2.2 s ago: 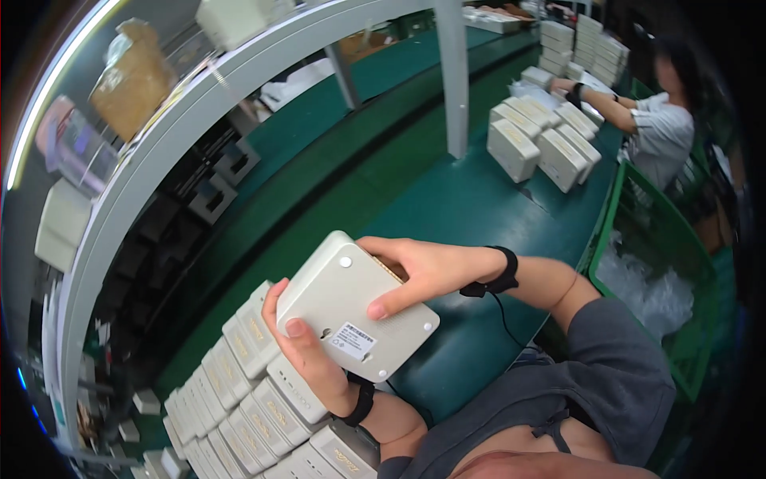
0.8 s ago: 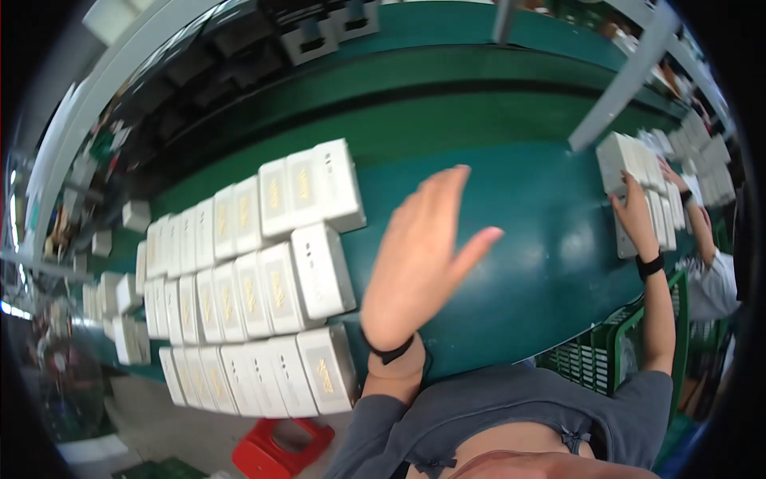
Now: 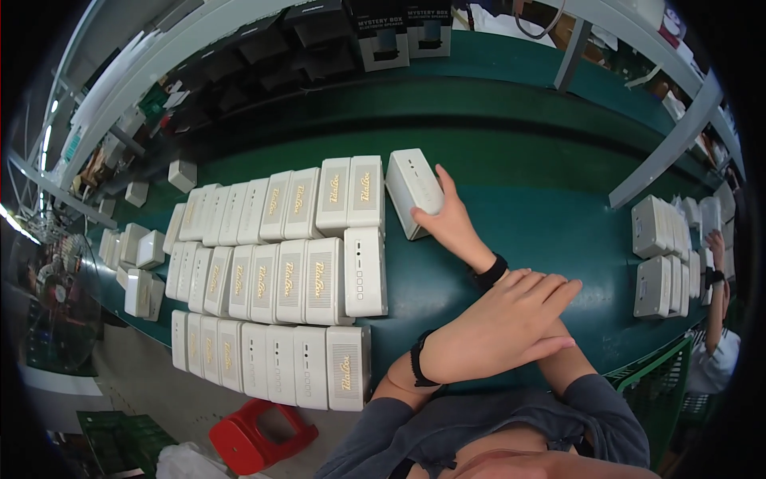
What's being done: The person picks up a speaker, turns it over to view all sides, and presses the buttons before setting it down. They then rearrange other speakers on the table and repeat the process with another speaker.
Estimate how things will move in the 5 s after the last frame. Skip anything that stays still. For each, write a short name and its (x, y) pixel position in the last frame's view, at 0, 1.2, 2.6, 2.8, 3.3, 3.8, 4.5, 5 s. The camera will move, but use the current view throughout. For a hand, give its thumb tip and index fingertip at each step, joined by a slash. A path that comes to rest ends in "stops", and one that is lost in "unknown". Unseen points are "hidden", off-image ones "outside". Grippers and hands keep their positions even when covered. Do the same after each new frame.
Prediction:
cream speaker with gold lettering: (414, 192) (548, 170) (573, 161) (568, 156) (549, 163) (547, 187) (615, 201) (562, 255)
left hand: (563, 345)/(573, 282) (579, 275)/(468, 160) (437, 192)/(455, 167) (426, 189)/(449, 163) (396, 185)/(431, 159) (378, 213)/(406, 149) (505, 268)/(454, 154) (437, 294)/(470, 190)
right hand: (415, 207)/(437, 167) (565, 198)/(518, 178) (509, 262)/(579, 182) (522, 259)/(575, 185) (527, 278)/(553, 205) (531, 281)/(530, 177) (577, 234)/(531, 181) (516, 200)/(466, 207)

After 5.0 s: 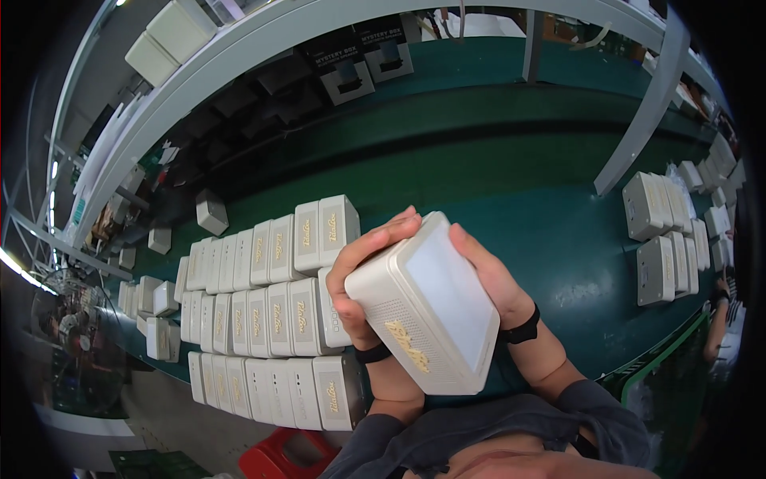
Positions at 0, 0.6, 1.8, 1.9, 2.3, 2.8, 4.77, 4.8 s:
cream speaker with gold lettering: (424, 304) (393, 311) (445, 349) (447, 352) (439, 341) (439, 336) stops
left hand: (346, 334)/(385, 231) (262, 292)/(334, 229) (394, 223)/(446, 248) (404, 220)/(459, 257) (425, 214)/(464, 251) (455, 211)/(475, 240) (447, 208)/(483, 241) (445, 208)/(481, 241)
right hand: (458, 221)/(411, 237) (436, 243)/(400, 268) (473, 292)/(456, 267) (472, 297)/(454, 272) (489, 293)/(472, 277) (496, 290)/(488, 276) (501, 284)/(495, 273) (501, 284)/(495, 273)

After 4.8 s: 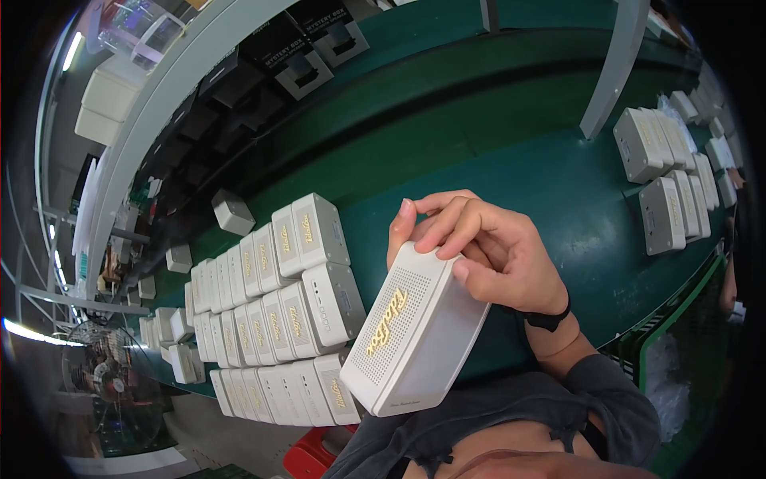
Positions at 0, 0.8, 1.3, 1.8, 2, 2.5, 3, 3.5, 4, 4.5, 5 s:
cream speaker with gold lettering: (414, 328) (414, 309) (435, 205) (621, 185) (640, 194) (649, 213) stops
left hand: (392, 197)/(436, 227) (341, 208)/(406, 211) (325, 199)/(364, 172) (253, 365)/(233, 337) (254, 380)/(233, 361) (282, 399)/(268, 383) (555, 333)/(567, 335) (515, 251)/(528, 250) (525, 268)/(536, 270) (525, 269)/(537, 271) unknown
right hand: (463, 274)/(452, 263) (458, 204)/(433, 183) (454, 244)/(460, 173) (629, 201)/(644, 192) (633, 201)/(649, 190) (704, 172)/(708, 153) (528, 347)/(521, 345) (520, 357)/(514, 353) (520, 355)/(523, 349) stops

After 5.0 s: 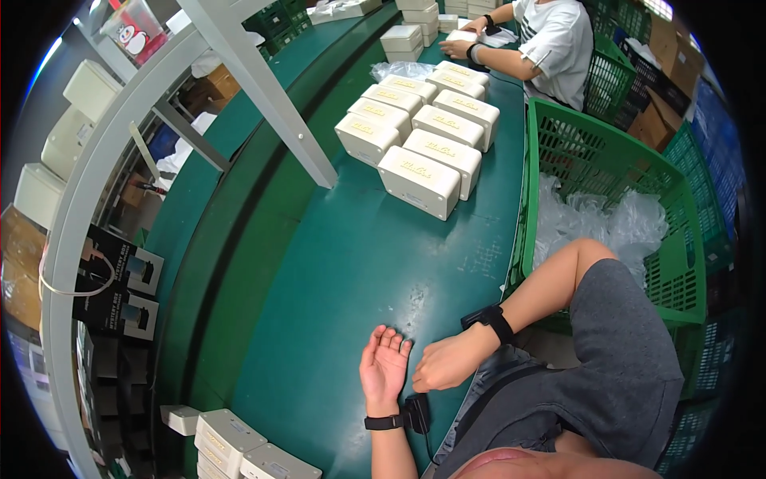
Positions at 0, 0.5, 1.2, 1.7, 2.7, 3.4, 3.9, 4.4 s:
right hand: (435, 388)/(434, 382) (430, 390)/(432, 381) (431, 383)/(426, 378) (434, 387)/(428, 381) (427, 385)/(421, 383) (426, 386)/(420, 384) (425, 386)/(418, 382) (428, 386)/(424, 383)

